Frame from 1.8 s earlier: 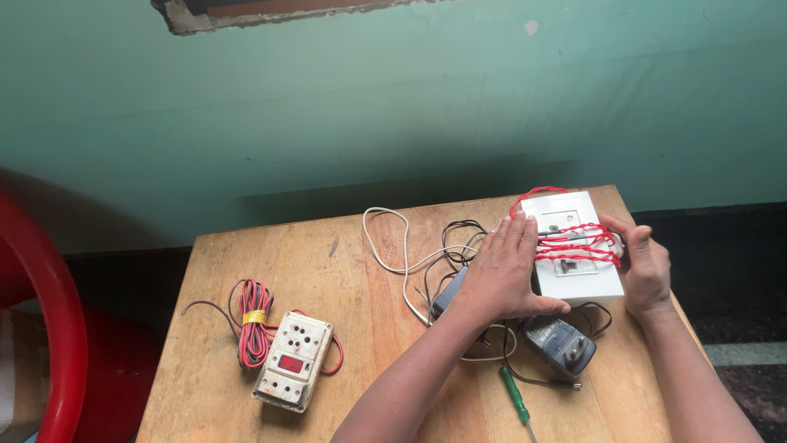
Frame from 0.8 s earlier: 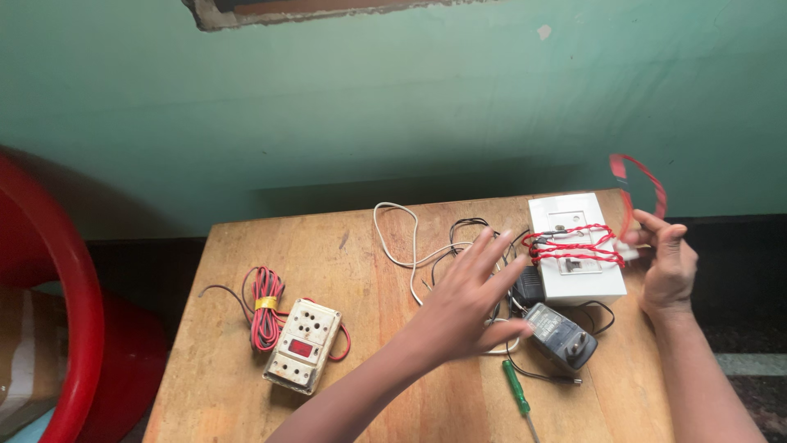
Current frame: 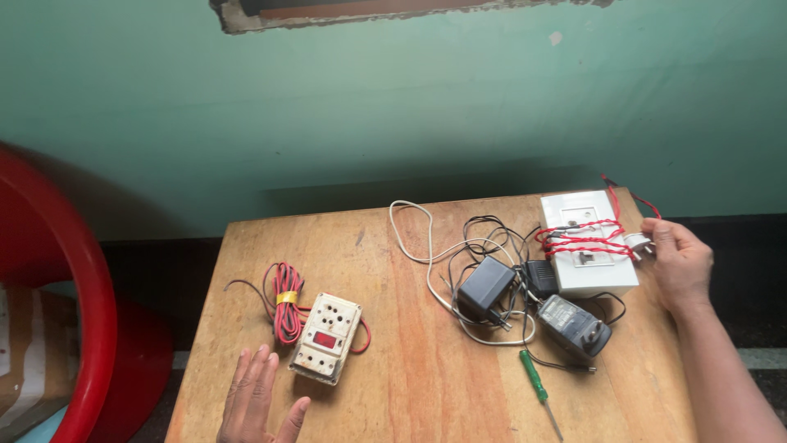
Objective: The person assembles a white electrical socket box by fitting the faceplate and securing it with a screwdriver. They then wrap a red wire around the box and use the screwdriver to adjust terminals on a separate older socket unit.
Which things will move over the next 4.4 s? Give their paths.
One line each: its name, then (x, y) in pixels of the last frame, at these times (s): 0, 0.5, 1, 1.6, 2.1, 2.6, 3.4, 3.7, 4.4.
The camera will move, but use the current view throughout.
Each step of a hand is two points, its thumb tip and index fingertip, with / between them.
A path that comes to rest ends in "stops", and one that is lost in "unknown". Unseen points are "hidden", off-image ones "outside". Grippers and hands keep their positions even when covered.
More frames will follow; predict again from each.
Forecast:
old cream socket unit with red indicator: (327, 338) (328, 321) (363, 332) (398, 339) (412, 326) (415, 312) (400, 295) (407, 305) (407, 307)
green-handled screwdriver: (540, 390) (540, 390) (540, 390) (540, 390) (516, 369) (478, 295) (424, 281) (424, 284) (425, 303)
red and black wire bundle with yellow tape: (287, 302) (287, 302) (340, 268) (384, 270) (396, 248) stops
white socket box wrapped in red wire: (588, 242) (565, 240) stops
left hand: (305, 400)/(270, 357) (347, 371)/(283, 302) (360, 378)/(338, 298) (388, 383)/(377, 308) (408, 370)/(390, 292) (405, 358)/(396, 280) (401, 353)/(369, 271) (357, 328)/(339, 280) (403, 360)/(380, 282)
right hand: (662, 222)/(647, 222) (495, 296)/(490, 272) (394, 331)/(393, 288) (648, 383)/(628, 364) (518, 380)/(508, 338) (495, 304)/(486, 269) (448, 284)/(449, 259) (446, 282)/(451, 263) (447, 305)/(454, 288)

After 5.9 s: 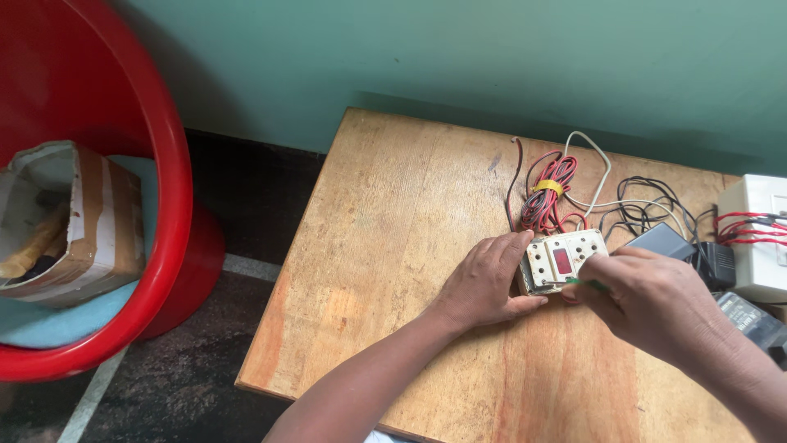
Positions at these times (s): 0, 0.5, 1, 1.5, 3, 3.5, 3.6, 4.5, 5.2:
old cream socket unit with red indicator: (563, 261) (550, 261) (545, 261) (553, 241) (614, 272) (660, 325) (682, 339) (687, 406) (692, 405)
green-handled screwdriver: (578, 283) (606, 287) (633, 291) (658, 294) (655, 343) (708, 375) (719, 385) outside outside
red and black wire bundle with yellow tape: (548, 190) (548, 190) (548, 190) (547, 188) (623, 330) (627, 386) (600, 300) stops
left hand: (540, 303)/(525, 229) (542, 306)/(524, 230) (538, 307)/(520, 231) (523, 275)/(506, 231) (531, 281)/(552, 226) (638, 374)/(619, 247) (648, 390)/(634, 258) (641, 357)/(697, 347) (649, 365)/(680, 338)
right hand: (574, 289)/(588, 276) (569, 281)/(582, 284) (569, 287)/(565, 283) (663, 314)/(645, 317) (605, 350)/(621, 310) (750, 354)/(676, 310) (736, 361)/(686, 310) (670, 416)/(728, 432) (682, 424)/(761, 435)

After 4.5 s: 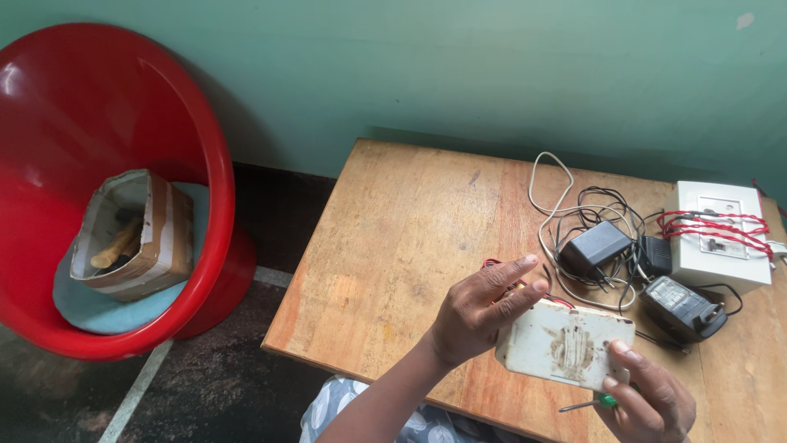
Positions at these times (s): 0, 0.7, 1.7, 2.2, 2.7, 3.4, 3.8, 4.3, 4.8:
old cream socket unit with red indicator: (567, 346) (571, 346) (568, 342) (582, 303) (559, 316) (532, 268) (544, 288) stops
green-handled screwdriver: (601, 400) (617, 403) (629, 403) (654, 356) (639, 338) (569, 302) (606, 328) (602, 328) (596, 333)
left hand: (532, 309)/(545, 286) (539, 314)/(545, 287) (540, 307)/(541, 272) (523, 307)/(545, 266) (534, 301)/(543, 280) (497, 271)/(506, 252) (521, 286)/(519, 256) (526, 282)/(527, 259) (523, 279)/(528, 261)
right hand: (584, 373)/(617, 378) (591, 378)/(635, 376) (593, 378)/(635, 361) (625, 340)/(625, 299) (618, 326)/(607, 298) (578, 310)/(570, 293) (607, 344)/(604, 320) (619, 345)/(623, 328) (613, 347)/(620, 335)

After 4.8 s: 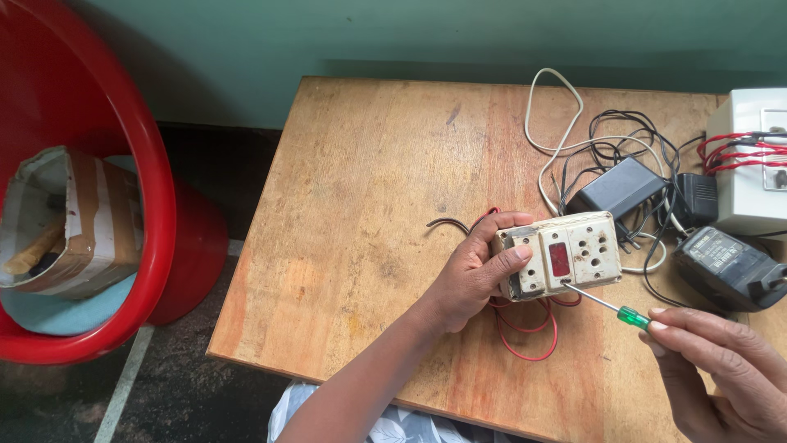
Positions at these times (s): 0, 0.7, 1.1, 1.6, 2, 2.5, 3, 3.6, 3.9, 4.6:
old cream socket unit with red indicator: (557, 256) (563, 256) (564, 257) (566, 258) (565, 258) (565, 259) (574, 260) (560, 250) (560, 250) (566, 258)
green-handled screwdriver: (627, 315) (604, 321) (599, 326) (601, 325) (602, 324) (603, 328) (597, 314) (584, 296) (595, 297) (608, 313)
left hand: (525, 251)/(530, 223) (535, 257)/(538, 226) (537, 258)/(541, 227) (540, 261)/(542, 228) (539, 261)/(541, 228) (542, 263)/(543, 230) (556, 269)/(551, 230) (536, 252)/(537, 221) (534, 250)/(533, 220) (542, 258)/(543, 226)
right hand: (651, 331)/(661, 318) (633, 348)/(630, 333) (625, 356)/(624, 339) (631, 354)/(625, 339) (632, 354)/(627, 340) (635, 357)/(624, 339) (611, 317)/(633, 313) (583, 308)/(597, 292) (582, 299)/(602, 287) (611, 324)/(609, 301)

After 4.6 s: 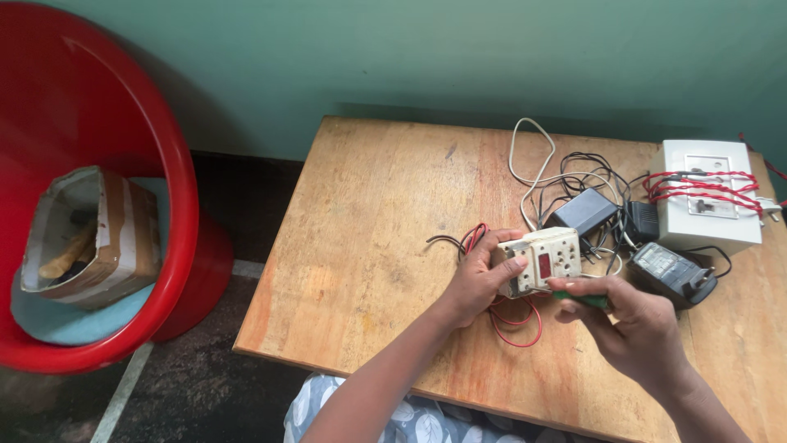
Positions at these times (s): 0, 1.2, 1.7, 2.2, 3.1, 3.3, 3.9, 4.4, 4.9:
green-handled screwdriver: (569, 297) (561, 295) (568, 298) (568, 300) (565, 303) (563, 305) (556, 306) (566, 304) (562, 300)
right hand: (572, 305)/(570, 287) (573, 312)/(572, 292) (567, 310)/(578, 287) (584, 302)/(608, 309) (577, 322)/(578, 295) (571, 325)/(580, 311) (565, 332)/(570, 312) (567, 320)/(571, 298) (571, 304)/(588, 283)

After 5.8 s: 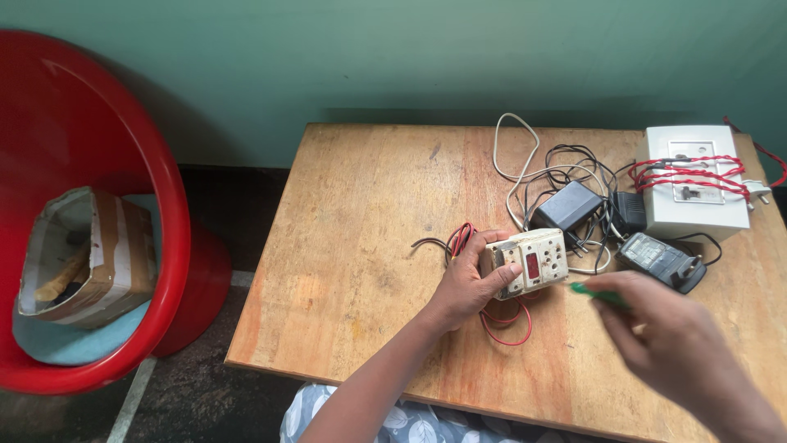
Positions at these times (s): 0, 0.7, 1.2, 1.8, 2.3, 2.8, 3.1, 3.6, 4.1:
green-handled screwdriver: (582, 289) (585, 290) (582, 289) (588, 288) (567, 296) (580, 289) (572, 292) (580, 291) (582, 293)
left hand: (517, 269)/(508, 240) (508, 263)/(506, 237) (515, 274)/(513, 244) (518, 282)/(517, 248) (519, 283)/(517, 249) (520, 282)/(521, 248) (520, 283)/(521, 248) (519, 284)/(520, 248) (518, 275)/(515, 244)
right hand: (596, 308)/(589, 285) (591, 306)/(592, 282) (588, 294)/(595, 285) (599, 288)/(605, 285) (577, 294)/(577, 289) (590, 292)/(600, 289) (583, 296)/(587, 290) (587, 293)/(588, 293) (598, 298)/(602, 293)

